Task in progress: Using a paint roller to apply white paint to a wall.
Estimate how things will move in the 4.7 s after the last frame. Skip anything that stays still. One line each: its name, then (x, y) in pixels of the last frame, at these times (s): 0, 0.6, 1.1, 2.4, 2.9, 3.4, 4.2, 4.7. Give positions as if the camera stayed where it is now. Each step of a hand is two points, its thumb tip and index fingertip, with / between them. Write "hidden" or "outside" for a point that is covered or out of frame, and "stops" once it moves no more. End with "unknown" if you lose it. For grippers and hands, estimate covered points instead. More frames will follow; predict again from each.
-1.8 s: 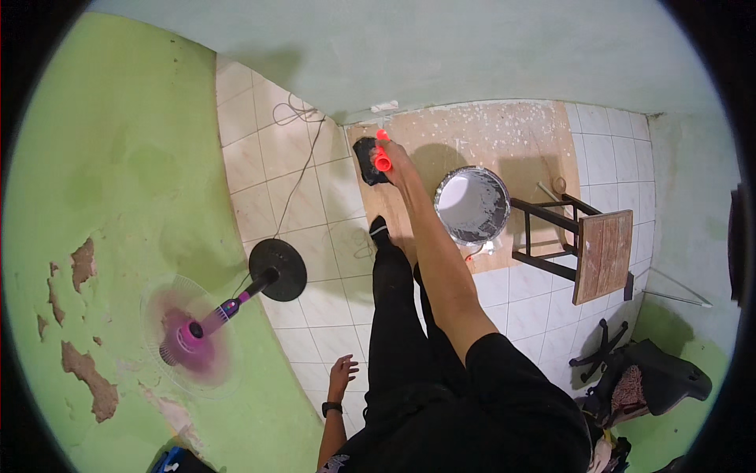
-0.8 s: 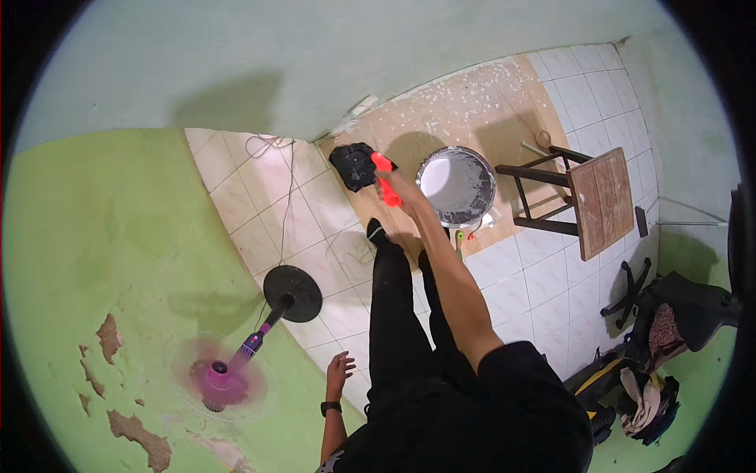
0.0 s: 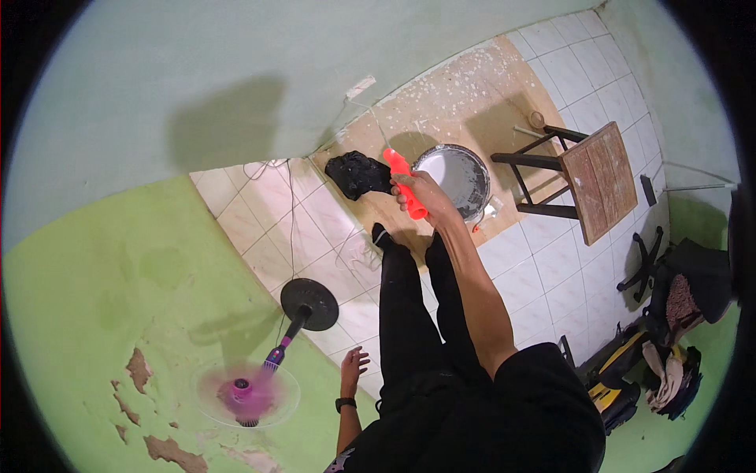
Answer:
paint roller with orange handle: (393, 158) (388, 139) (359, 158) (359, 149) (353, 157) (388, 130) (377, 147) (389, 141)
left hand: (358, 352)/(362, 348) (354, 359)/(357, 356) (360, 367)/(364, 364) (378, 366)/(382, 361) (381, 367)/(384, 363) stops
right hand: (396, 179)/(396, 186) (383, 145)/(383, 148) (354, 168)/(355, 168) (360, 152)/(362, 154) (351, 164)/(354, 164) (381, 139)/(382, 141) (378, 153)/(380, 155) (390, 150)/(393, 153)

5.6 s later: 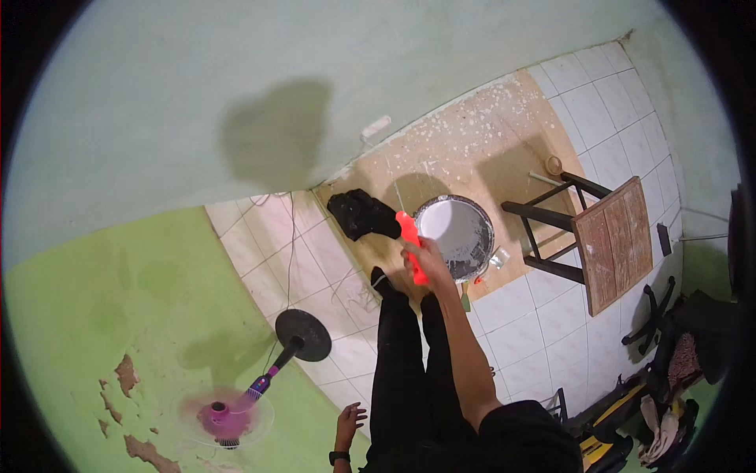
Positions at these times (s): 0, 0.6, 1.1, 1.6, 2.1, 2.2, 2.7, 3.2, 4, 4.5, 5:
paint roller with orange handle: (405, 221) (443, 181) (446, 252) (457, 224) (467, 265) (465, 259) (436, 257) (410, 207) (498, 223) (525, 192) (530, 220)
left hand: (357, 407)/(361, 405) (351, 399)/(355, 396) (349, 397)/(353, 393) (345, 392)/(349, 389) (349, 388)/(353, 386) (356, 384)/(359, 382) (399, 361)/(370, 348) (398, 359)/(371, 347) (393, 355)/(368, 346) (372, 349)/(361, 344) (345, 378)/(339, 371)
right hand: (407, 241)/(407, 245) (441, 207)/(440, 211) (449, 283)/(448, 285) (455, 262)/(455, 266) (465, 296)/(464, 296) (461, 289)/(460, 288) (441, 293)/(437, 288) (415, 236)/(415, 234) (497, 279)/(497, 281) (516, 248)/(512, 241) (522, 280)/(518, 275)

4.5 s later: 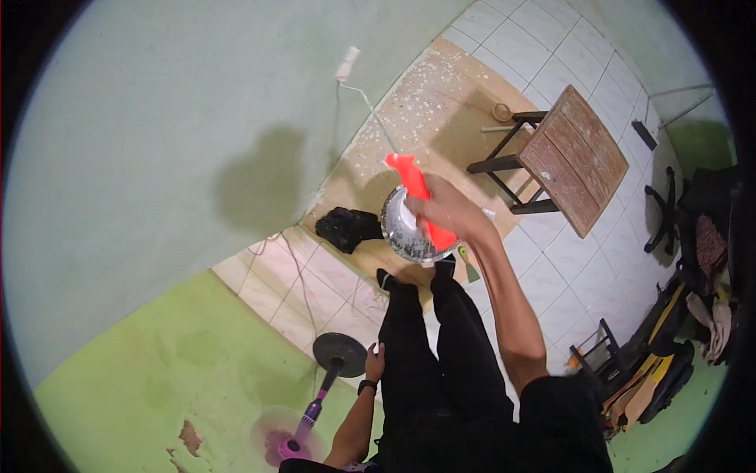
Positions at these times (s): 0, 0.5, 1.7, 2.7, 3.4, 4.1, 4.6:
paint roller with orange handle: (402, 164) (412, 185) (345, 262) (319, 276) (470, 310) (443, 272) (453, 288)
left hand: (384, 347)/(375, 346) (370, 380)/(364, 376) (363, 394)/(357, 388) (365, 386)/(362, 380) (371, 384)/(370, 378) (363, 394)/(362, 389) (353, 382)/(352, 376)
right hand: (412, 213)/(412, 208) (426, 237)/(429, 234) (339, 302)/(343, 276) (322, 306)/(325, 276) (480, 332)/(485, 326) (447, 287)/(451, 284) (452, 290)/(456, 299)

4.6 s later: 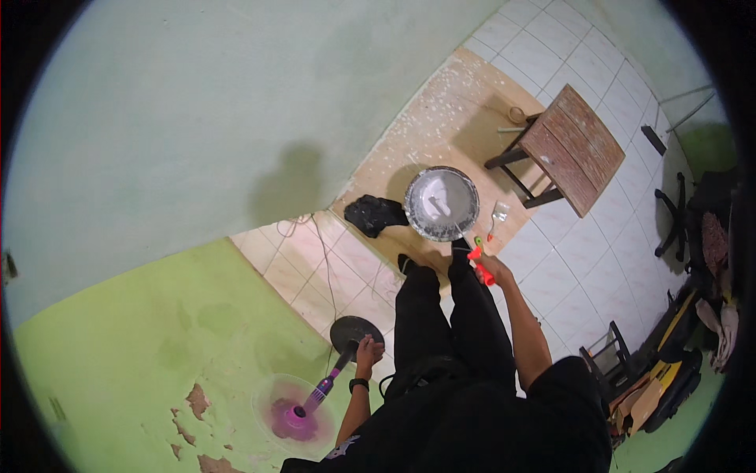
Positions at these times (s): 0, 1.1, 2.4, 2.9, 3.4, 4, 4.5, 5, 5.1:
paint roller with orange handle: (475, 255) (508, 284) (492, 153) (479, 150) (459, 124) (503, 127) (469, 149) (465, 129) (480, 124)
left hand: (373, 340)/(372, 335) (377, 313)/(376, 307) (386, 318)/(383, 311) (385, 328)/(381, 323) (381, 325)/(376, 319) (383, 324)/(379, 319) (379, 326)/(376, 320) stops
right hand: (473, 258)/(476, 266) (511, 303)/(518, 298) (513, 181)/(517, 166) (497, 175)/(502, 166) (478, 143)/(482, 142) (536, 167)/(538, 145) (501, 191)/(508, 164) (489, 159)/(497, 152) (509, 159)/(517, 145)

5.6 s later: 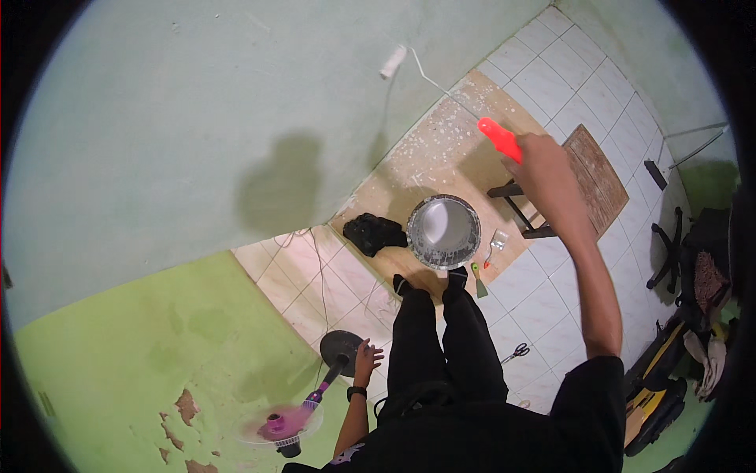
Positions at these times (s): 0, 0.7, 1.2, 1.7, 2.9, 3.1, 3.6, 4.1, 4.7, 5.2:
paint roller with orange handle: (488, 127) (537, 169) (482, 125) (525, 144) (489, 227) (460, 213) (445, 167) (559, 218) (608, 246) (616, 102)
left hand: (374, 346)/(370, 340) (379, 343)/(375, 337) (377, 344)/(371, 337) (379, 341)/(375, 334) (375, 370)/(375, 365) (372, 365)/(371, 359) (366, 380)/(366, 375) (360, 343)/(361, 336) (348, 303)/(351, 299) (369, 318)/(371, 315)
right hand: (513, 161)/(525, 153) (566, 226)/(576, 199) (497, 144)/(504, 137) (565, 200)/(573, 172) (533, 285)/(556, 236) (499, 272)/(522, 234) (459, 186)/(474, 175) (567, 257)/(577, 243) (611, 294)/(624, 273) (645, 159)/(650, 147)

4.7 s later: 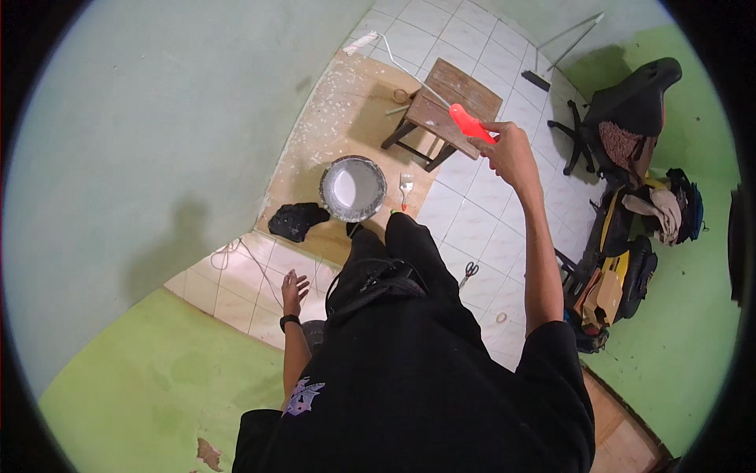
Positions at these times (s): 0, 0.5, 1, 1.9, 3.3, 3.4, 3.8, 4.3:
paint roller with orange handle: (457, 114) (415, 24) (367, 10) (392, 17) outside outside outside outside
left hand: (295, 273)/(297, 271) (319, 280)/(320, 279) (409, 283)/(406, 282) (418, 285)/(416, 285) (411, 275)/(410, 275) (412, 271)/(411, 270) (389, 256)/(386, 256) (402, 258)/(399, 259)
right hand: (477, 141)/(483, 127) (445, 45)/(454, 39) (377, 14)/(388, 13) (420, 31)/(418, 25) (462, 4)/outside (454, 5)/outside (467, 2)/outside (411, 2)/(413, 0)

